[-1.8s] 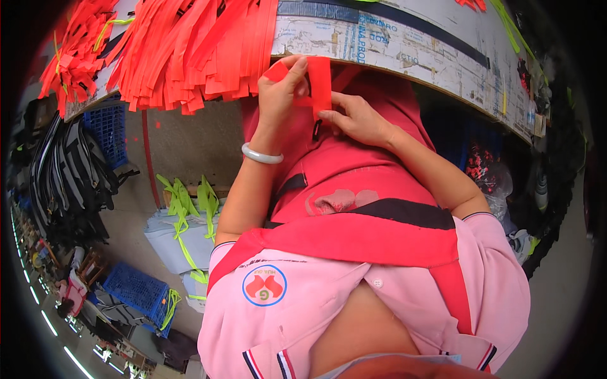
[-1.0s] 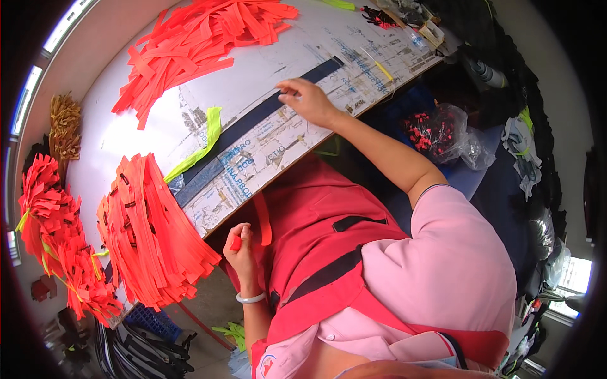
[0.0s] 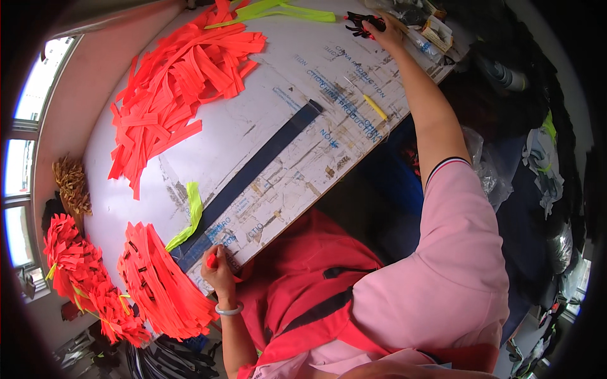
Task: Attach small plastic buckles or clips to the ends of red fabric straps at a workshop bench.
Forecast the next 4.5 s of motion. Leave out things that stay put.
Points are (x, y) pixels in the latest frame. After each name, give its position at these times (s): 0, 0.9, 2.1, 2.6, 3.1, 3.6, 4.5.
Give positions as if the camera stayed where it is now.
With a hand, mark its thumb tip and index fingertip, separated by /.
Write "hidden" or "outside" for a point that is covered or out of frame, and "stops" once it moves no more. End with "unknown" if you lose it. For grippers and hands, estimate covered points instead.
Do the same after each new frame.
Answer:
red fabric strap: (214, 260) (216, 258) (214, 255) (230, 280) (234, 292) (239, 305) (242, 299)
bunch of black and red clips: (365, 26) (343, 43) (248, 178) stops
red clip with black pull tab: hidden hidden (291, 83) (253, 112) (228, 258) (239, 269) (258, 285)
left hand: (220, 249)/(220, 248) (222, 246)/(224, 245) (217, 243)/(219, 240) (208, 264)/(220, 261) (225, 287)/(233, 279) (233, 295)/(234, 290) (236, 296)/(236, 296)
right hand: (362, 25)/(382, 12) (336, 33)/(343, 26) (291, 69)/(296, 54) (255, 121)/(250, 110) (213, 269)/(219, 265) (231, 294)/(231, 290) (237, 292)/(245, 294)

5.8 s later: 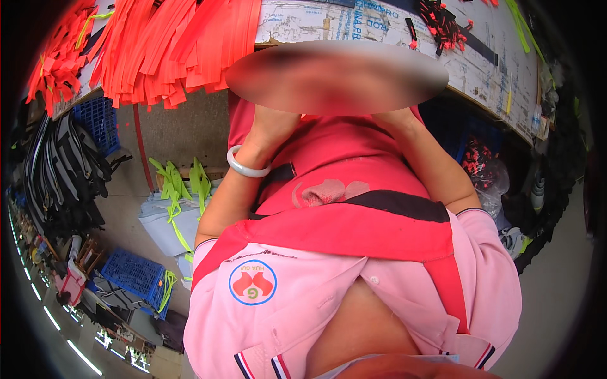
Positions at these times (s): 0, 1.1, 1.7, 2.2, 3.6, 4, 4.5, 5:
red fabric strap: hidden (318, 93) (315, 102) (310, 106) (298, 108) (302, 107) (306, 116) (302, 113)
red clip with black pull tab: hidden (330, 90) (321, 92) (326, 100) (313, 114) (291, 114) (298, 124) (307, 108)
left hand: (317, 78)/(323, 72) (312, 83)/(320, 79) (304, 82)/(315, 78) (303, 96)/(314, 93) (286, 110)/(295, 104) (281, 97)/(292, 89) (288, 104)/(298, 98) (293, 99)/(301, 92)
right hand: (330, 69)/(322, 67) (337, 71)/(328, 71) (328, 92)/(319, 89) (330, 88)/(324, 87) (317, 96)/(310, 98) (308, 97)/(304, 99) (309, 108)/(308, 109) (310, 96)/(309, 96)

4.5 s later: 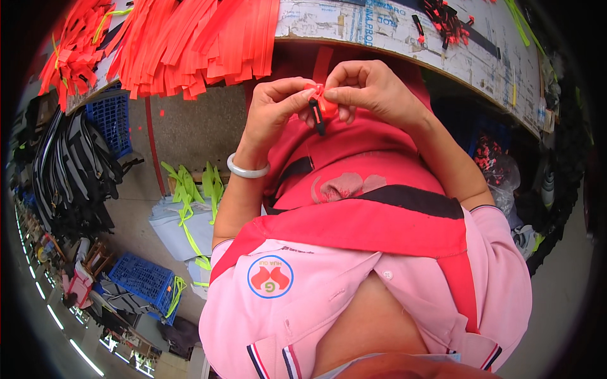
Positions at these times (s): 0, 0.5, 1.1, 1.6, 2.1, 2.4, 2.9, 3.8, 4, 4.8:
red fabric strap: (326, 102) (321, 100) (315, 103) (322, 106) (317, 99) (318, 95) (320, 103) (364, 83) (362, 88) (347, 92)
red clip with black pull tab: (317, 113) (325, 99) (341, 93) (347, 90) (333, 109) (320, 111) (330, 96) hidden hidden (347, 50)
left hand: (308, 91)/(318, 86) (313, 87)/(320, 82) (316, 94)/(322, 88) (318, 98)/(329, 90) (316, 98)/(326, 94) (318, 96)/(329, 90) (322, 79)/(328, 74) (345, 51)/(353, 51) (347, 51)/(353, 50) (340, 65)/(339, 62)
right hand: (329, 93)/(328, 95) (330, 83)/(328, 84) (324, 99)/(321, 84) (324, 99)/(324, 86) (338, 95)/(328, 82) (328, 97)/(326, 79) (336, 79)/(334, 74) (350, 39)/(356, 42) (350, 39)/(356, 42) (345, 76)/(346, 69)

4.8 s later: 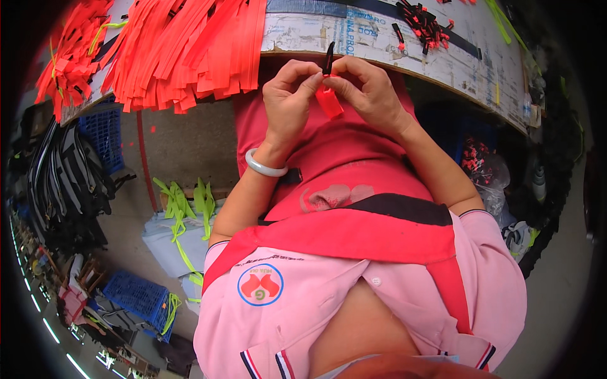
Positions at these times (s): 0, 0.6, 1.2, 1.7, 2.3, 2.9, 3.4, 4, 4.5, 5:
red fabric strap: (329, 102) (265, 22) hidden hidden hidden hidden hidden hidden hidden hidden
red clip with black pull tab: (328, 62) outside hidden hidden hidden hidden hidden hidden hidden hidden
clear plastic bag: (483, 164) (483, 164) (483, 164) (509, 194) (512, 163) (522, 161) (551, 174) (523, 215) (499, 202) (502, 193)
left hand: (321, 76)/(321, 73) (263, 69)/(267, 59) (324, 81)/(334, 76) (398, 111)/(403, 112) (466, 136)/(463, 129) (467, 158)/(480, 154) (511, 159)/(500, 138) (487, 209)/(487, 210) (459, 222)/(461, 223) (456, 199)/(458, 200)
right hand: (327, 86)/(327, 80) outside (490, 142)/(501, 141) (497, 200)/(496, 203) (468, 166)/(479, 149) (478, 163)/(489, 147) (509, 173)/(522, 164) (469, 153)/(468, 144) (475, 162)/(486, 154) (480, 158)/(491, 152)

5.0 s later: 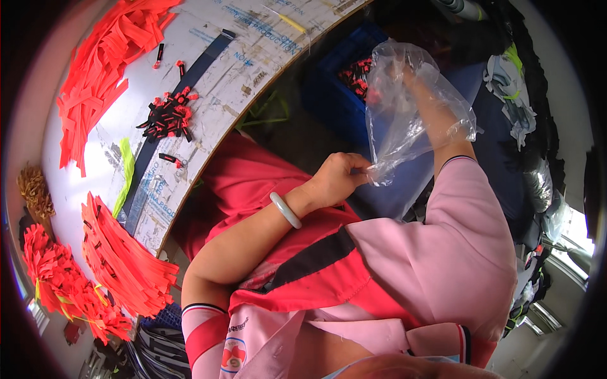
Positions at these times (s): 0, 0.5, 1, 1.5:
left hand: (368, 178)/(371, 175) (362, 179)/(368, 174) (366, 178)/(371, 172) (393, 153)/(392, 145)
right hand: (388, 63)/(389, 45) (394, 102)/(393, 81) (389, 83)/(381, 64) (399, 118)/(388, 96)

